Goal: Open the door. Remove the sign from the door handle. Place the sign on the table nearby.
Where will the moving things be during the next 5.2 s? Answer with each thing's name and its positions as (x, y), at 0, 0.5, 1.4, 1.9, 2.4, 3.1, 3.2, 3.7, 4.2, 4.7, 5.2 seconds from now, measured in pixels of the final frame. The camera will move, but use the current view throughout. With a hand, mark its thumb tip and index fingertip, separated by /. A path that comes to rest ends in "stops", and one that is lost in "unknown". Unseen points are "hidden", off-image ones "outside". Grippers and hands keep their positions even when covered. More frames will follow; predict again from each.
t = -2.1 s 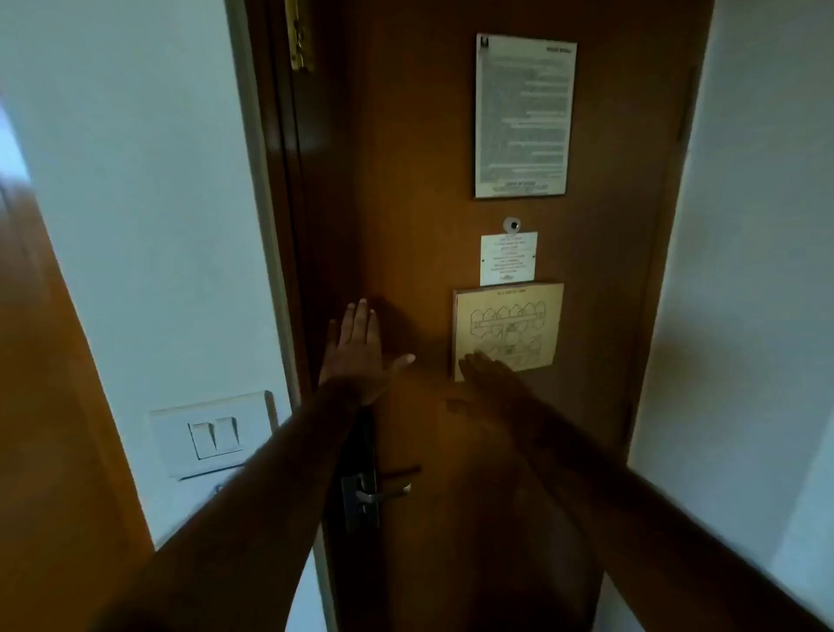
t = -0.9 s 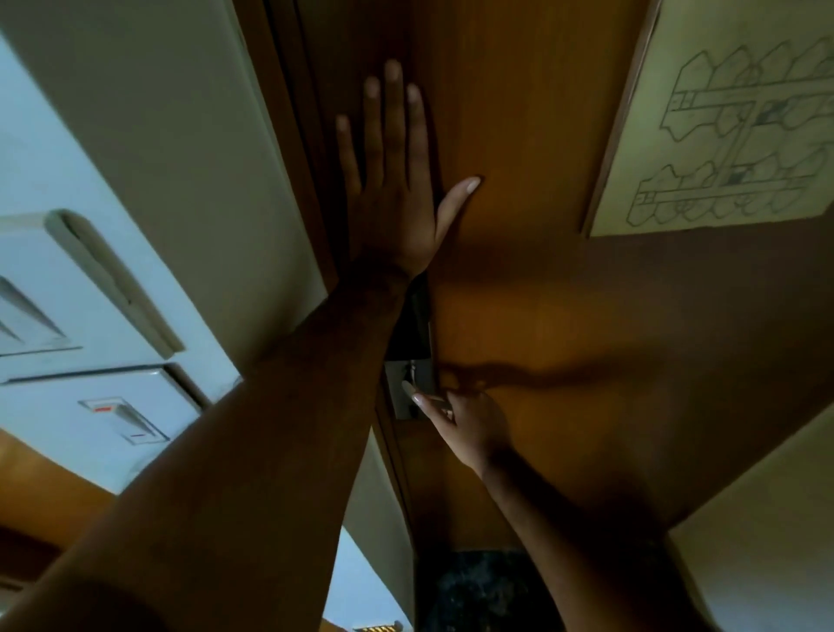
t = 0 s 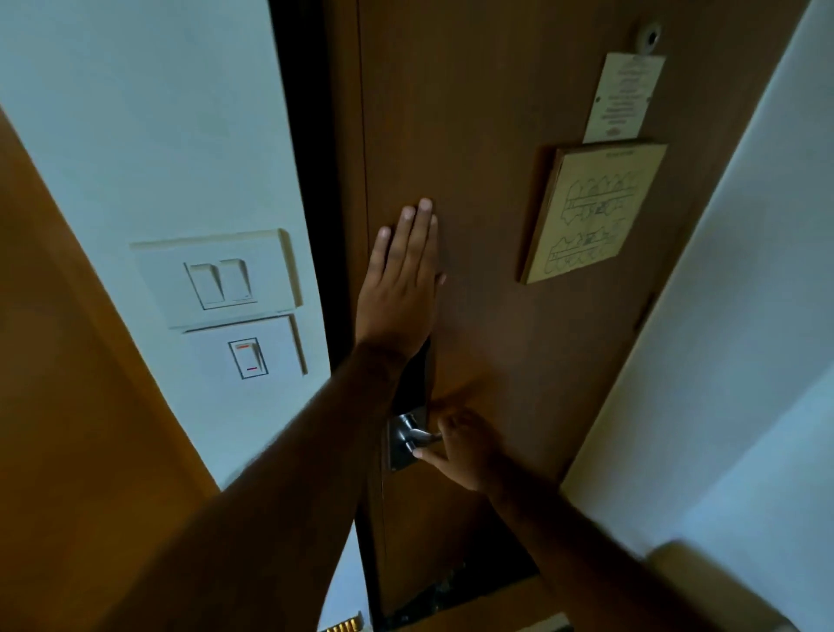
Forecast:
brown wooden door: (521, 280) (538, 333) (739, 456) outside outside outside stops
white and red do-not-disturb sign: hidden hidden hidden (579, 603) (570, 593) (591, 449) (602, 447) (621, 582) outside outside outside
left hand: (441, 267)/(424, 213) (430, 408)/(368, 358) (577, 601)/(522, 502) outside/(610, 620) (551, 559)/(563, 580) (555, 459)/(566, 438) (547, 459)/(559, 432) (439, 422)/(405, 378) (679, 433)/(722, 448) unknown
right hand: (415, 449)/(445, 432) (462, 534)/(494, 459) (624, 445)/(662, 311) (819, 514)/outside outside outside/(738, 544) outside/(684, 595) outside/(673, 598) outside outside outside

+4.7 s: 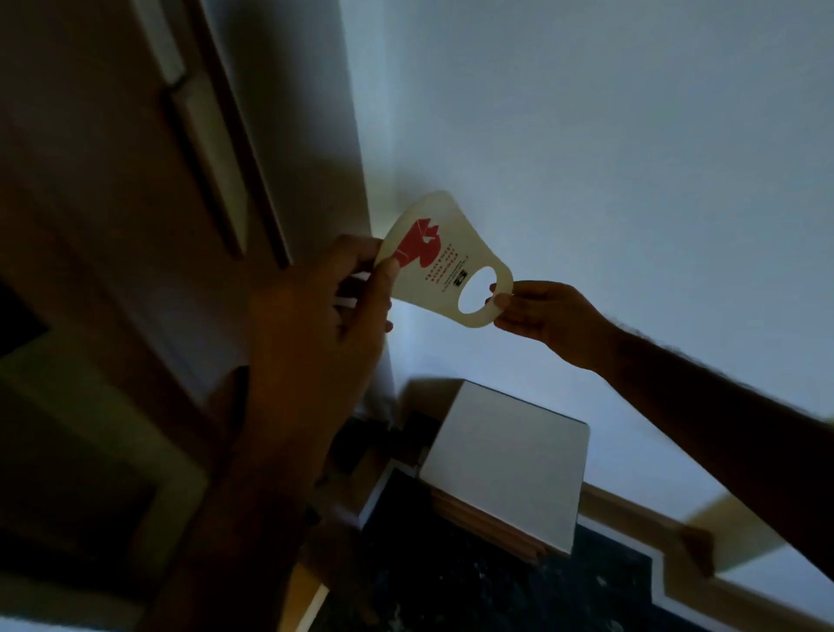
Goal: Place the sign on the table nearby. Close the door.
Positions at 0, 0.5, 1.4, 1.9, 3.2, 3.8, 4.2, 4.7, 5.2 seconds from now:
brown wooden door: (156, 248) (156, 248) (156, 248) (156, 248) (156, 248) (150, 221) (124, 279) outside (5, 309)
white and red do-not-disturb sign: (440, 263) (515, 377) (508, 462) (500, 458) (500, 458) (500, 458) hidden hidden hidden
left hand: (397, 256)/(389, 248) (470, 374)/(465, 372) (471, 466)/(460, 466) (501, 352)/(478, 324) outside (292, 299)/(224, 192) (146, 327)/(71, 220) outside outside
right hand: (503, 300)/(493, 293) (562, 394)/(566, 392) (543, 484)/(545, 471) (534, 350)/(549, 319) (417, 194)/(408, 75) (314, 438)/(279, 364) (236, 479)/(234, 418) (35, 496)/(97, 452) outside/(28, 429)

